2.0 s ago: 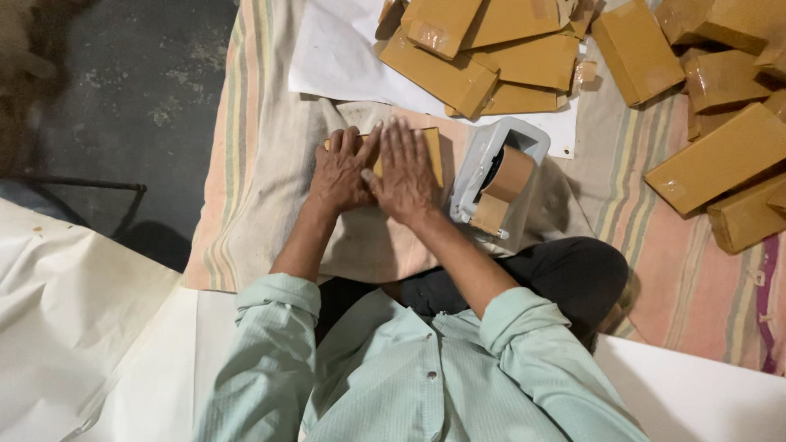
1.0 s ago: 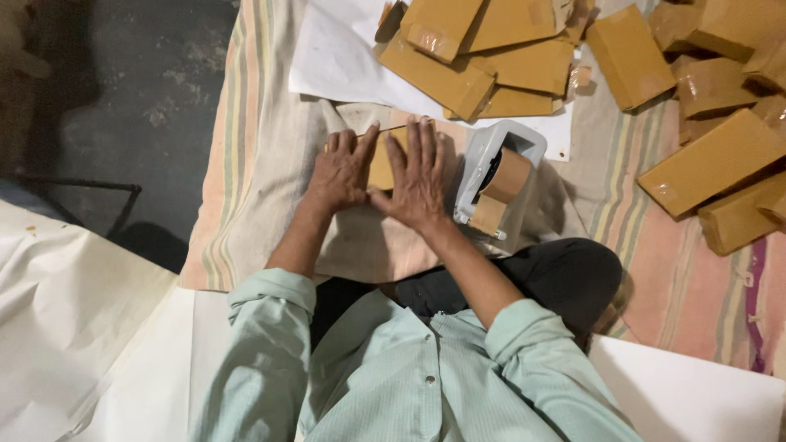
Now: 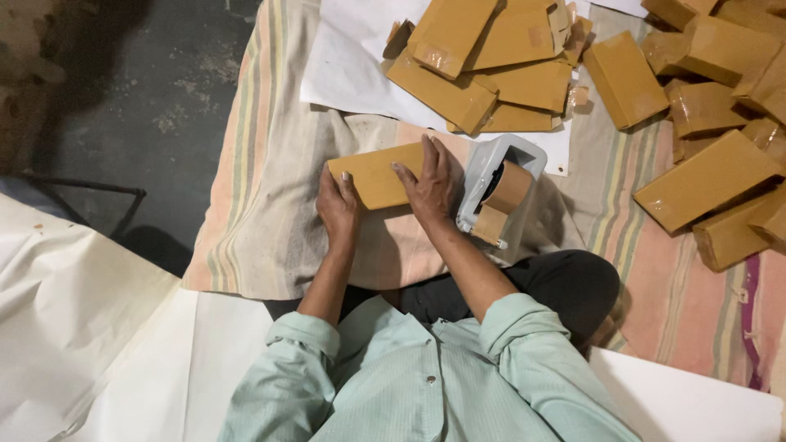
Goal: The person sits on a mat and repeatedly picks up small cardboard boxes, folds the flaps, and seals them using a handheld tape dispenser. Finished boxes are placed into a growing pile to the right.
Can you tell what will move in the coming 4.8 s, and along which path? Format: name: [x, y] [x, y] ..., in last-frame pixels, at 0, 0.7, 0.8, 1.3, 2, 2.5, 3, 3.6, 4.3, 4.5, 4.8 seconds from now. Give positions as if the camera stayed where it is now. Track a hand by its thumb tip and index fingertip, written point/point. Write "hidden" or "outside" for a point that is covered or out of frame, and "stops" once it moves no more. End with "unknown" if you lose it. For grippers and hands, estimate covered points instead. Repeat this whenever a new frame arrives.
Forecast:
small brown cardboard box: [378, 177] [387, 177] [387, 177] [383, 178] [383, 175] [386, 178] [379, 184] [370, 179] [606, 168] [635, 187] outside
left hand: [344, 175]/[330, 163] [382, 148]/[362, 159] [380, 147]/[362, 159] [380, 159]/[363, 164] [381, 169]/[358, 147] [371, 153]/[363, 162] [370, 161]/[328, 148] [339, 194]/[319, 174] [368, 210]/[370, 204] stops
right hand: [395, 167]/[428, 135] [392, 169]/[404, 137] [390, 170]/[404, 140] [388, 166]/[404, 145] [390, 164]/[405, 138] [384, 212]/[390, 162] [396, 211]/[398, 142] [376, 222]/[439, 157] [652, 206]/[643, 194] [671, 223]/[665, 212] [772, 207]/[746, 207]

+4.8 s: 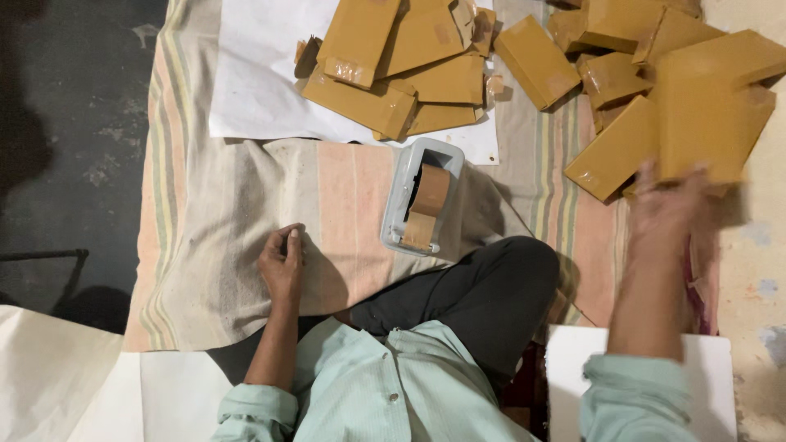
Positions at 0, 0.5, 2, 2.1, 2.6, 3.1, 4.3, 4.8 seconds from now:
small brown cardboard box: [700, 117] [693, 219] stops
brown cardboard box with end flaps: [445, 80] [445, 80] [450, 75] [472, 69] [557, 72] [332, 253] [339, 300] [343, 302]
left hand: [295, 232]/[298, 228] [305, 232]/[303, 225] [317, 195]/[311, 193] [318, 193]/[312, 191] [320, 191]/[312, 191] [325, 241]/[309, 217] [279, 237]/[300, 220] [294, 226]/[306, 214]
right hand: [674, 167]/[655, 168] [496, 172]/[488, 167] [481, 92]/[481, 74] [508, 88]/[508, 68] [620, 141]/[632, 154] [335, 344]/[339, 325] [356, 236]/[353, 235] [355, 225]/[357, 241]

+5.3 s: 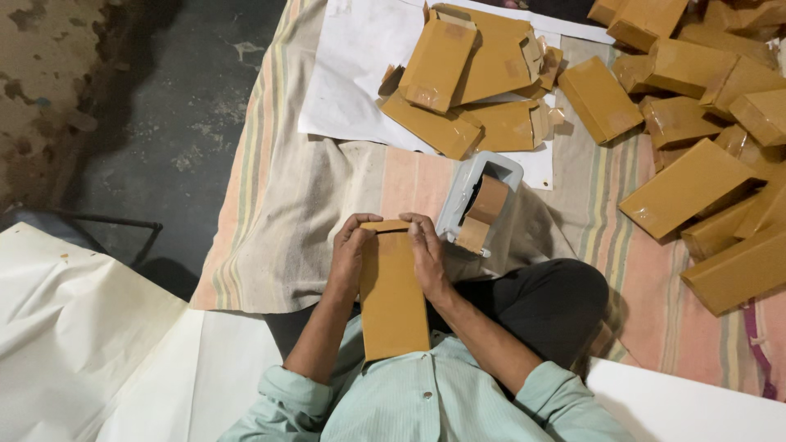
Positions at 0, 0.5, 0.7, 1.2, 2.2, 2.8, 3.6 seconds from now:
brown cardboard box with end flaps: [393, 291] [396, 296] [396, 298] [395, 305] [401, 295] [442, 295] [445, 292]
gray tape dispenser: [479, 204] [479, 204] [479, 204] [479, 204] [482, 198] [495, 174] [503, 172]
left hand: [371, 232]/[379, 222] [383, 229]/[380, 239] [395, 246]/[386, 239] [396, 255]/[388, 245] [449, 283]/[455, 272] [481, 265]/[487, 252] [486, 266]/[489, 245]
right hand: [412, 225]/[402, 218] [415, 227]/[409, 237] [415, 224]/[411, 233] [404, 233]/[405, 233] [481, 214]/[473, 214] [503, 196]/[498, 203] [525, 209]/[515, 215]

